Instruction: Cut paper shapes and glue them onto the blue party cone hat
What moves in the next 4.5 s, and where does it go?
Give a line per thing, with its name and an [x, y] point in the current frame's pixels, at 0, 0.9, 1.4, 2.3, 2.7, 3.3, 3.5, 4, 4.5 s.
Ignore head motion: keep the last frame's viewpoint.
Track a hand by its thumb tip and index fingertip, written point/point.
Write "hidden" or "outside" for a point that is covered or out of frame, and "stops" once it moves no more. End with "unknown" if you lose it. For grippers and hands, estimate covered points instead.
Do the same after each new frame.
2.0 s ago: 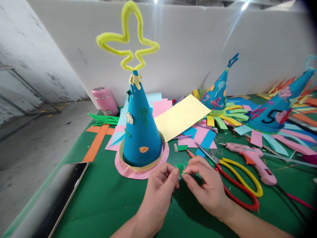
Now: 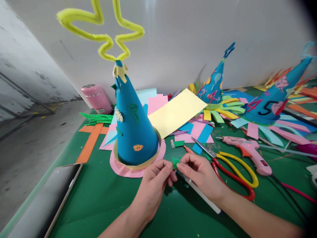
small green paper piece: [176, 163] [175, 164] [175, 170] [175, 174] [176, 173] [176, 174] [175, 172] [176, 165] [176, 171]
left hand: [173, 165]/[173, 175] [174, 165]/[171, 175] [174, 168]/[171, 178] [175, 177]/[171, 183] [173, 173]/[168, 179] [173, 178]/[170, 181] [174, 176]/[170, 180] [176, 170]/[175, 177] [173, 167]/[174, 177]
right hand: [177, 164]/[183, 172] [177, 166]/[182, 172] [182, 177]/[175, 173] [179, 176]/[179, 176] [182, 170]/[177, 171] [180, 176]/[179, 177] [178, 171]/[179, 176] [179, 166]/[182, 170] [184, 174]/[178, 174]

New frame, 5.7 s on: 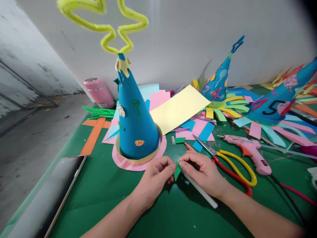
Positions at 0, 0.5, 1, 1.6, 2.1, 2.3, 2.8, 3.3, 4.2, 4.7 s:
small green paper piece: [177, 171] [177, 167] [178, 170] [177, 167] [178, 162] stops
left hand: [177, 165]/[175, 175] [176, 165]/[174, 171] [178, 170]/[176, 177] [175, 169]/[175, 173] [176, 164]/[178, 171] [178, 166]/[180, 172] [181, 164]/[178, 177] [179, 163]/[178, 172] [178, 164]/[180, 159] [178, 165]/[181, 159]
right hand: [182, 165]/[182, 170] [182, 173]/[177, 172] [180, 175]/[180, 174] [180, 169]/[181, 173] [180, 162]/[186, 170] [180, 159]/[186, 167] [179, 161]/[184, 170] [181, 160]/[182, 166] [186, 166]/[176, 163] [185, 166]/[177, 166]

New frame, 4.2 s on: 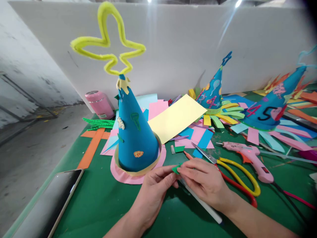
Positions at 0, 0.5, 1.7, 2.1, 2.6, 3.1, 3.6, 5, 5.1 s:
left hand: [178, 175]/[180, 170] [178, 176]/[181, 169] [175, 177]/[179, 181] [173, 172]/[175, 181] [174, 171]/[174, 179] [175, 173]/[176, 182] [174, 171]/[177, 183] [178, 174]/[176, 186] [177, 173]/[174, 185]
right hand: [186, 177]/[176, 174] [185, 177]/[177, 177] [181, 176]/[183, 178] [178, 176]/[181, 180] [179, 168]/[183, 181] [176, 175]/[180, 183] [180, 174]/[187, 185] [181, 176]/[182, 178] [180, 181]/[179, 171]

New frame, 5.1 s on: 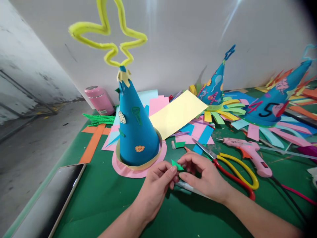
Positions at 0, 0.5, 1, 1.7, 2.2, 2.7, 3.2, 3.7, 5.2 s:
right hand: [180, 175]/[179, 165] [180, 172]/[179, 171] [178, 170]/[180, 171] [182, 167]/[184, 175] [179, 170]/[181, 172] [179, 171]/[183, 175] [175, 172]/[177, 171] [176, 171]/[181, 177] [178, 166]/[181, 176]

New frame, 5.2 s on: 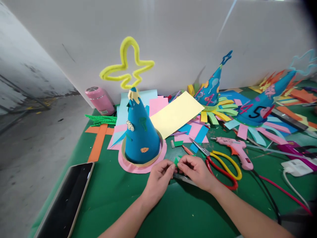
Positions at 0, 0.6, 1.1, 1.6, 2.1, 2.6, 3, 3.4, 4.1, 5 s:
small green paper piece: [176, 162] [174, 165] [173, 170] [172, 172] [173, 175] [172, 173] [172, 169] [172, 170] [171, 172] [172, 170]
left hand: [176, 166]/[175, 175] [175, 168]/[174, 175] [172, 172]/[172, 180] [170, 176]/[169, 182] [171, 176]/[170, 182] [169, 176]/[169, 183] [171, 172]/[172, 179] [170, 171]/[170, 180] [170, 171]/[170, 180] [171, 172]/[176, 177]
right hand: [178, 165]/[181, 172] [178, 168]/[176, 169] [176, 171]/[172, 171] [177, 173]/[172, 173] [179, 175]/[172, 176] [178, 176]/[173, 172] [174, 170]/[172, 172] [175, 170]/[174, 173] [177, 175]/[170, 172] [175, 173]/[173, 172]

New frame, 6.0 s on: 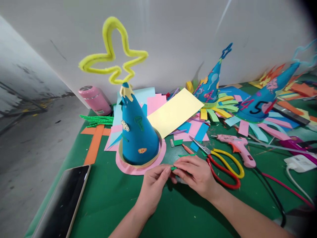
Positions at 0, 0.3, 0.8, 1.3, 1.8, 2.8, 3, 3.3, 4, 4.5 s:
left hand: [171, 169]/[177, 172] [173, 171]/[178, 168] [171, 173]/[176, 170] [173, 173]/[177, 174] [171, 169]/[173, 174] [170, 168]/[175, 175] [173, 171]/[174, 178] [172, 169]/[173, 178] [175, 172]/[177, 170] [176, 172]/[177, 176]
right hand: [177, 171]/[173, 168] [179, 171]/[173, 168] [179, 172]/[172, 165] [177, 168]/[171, 164] [176, 174]/[170, 164] [179, 171]/[172, 167] [179, 172]/[171, 168] [179, 172]/[174, 163] [177, 170]/[177, 171] [177, 168]/[179, 175]

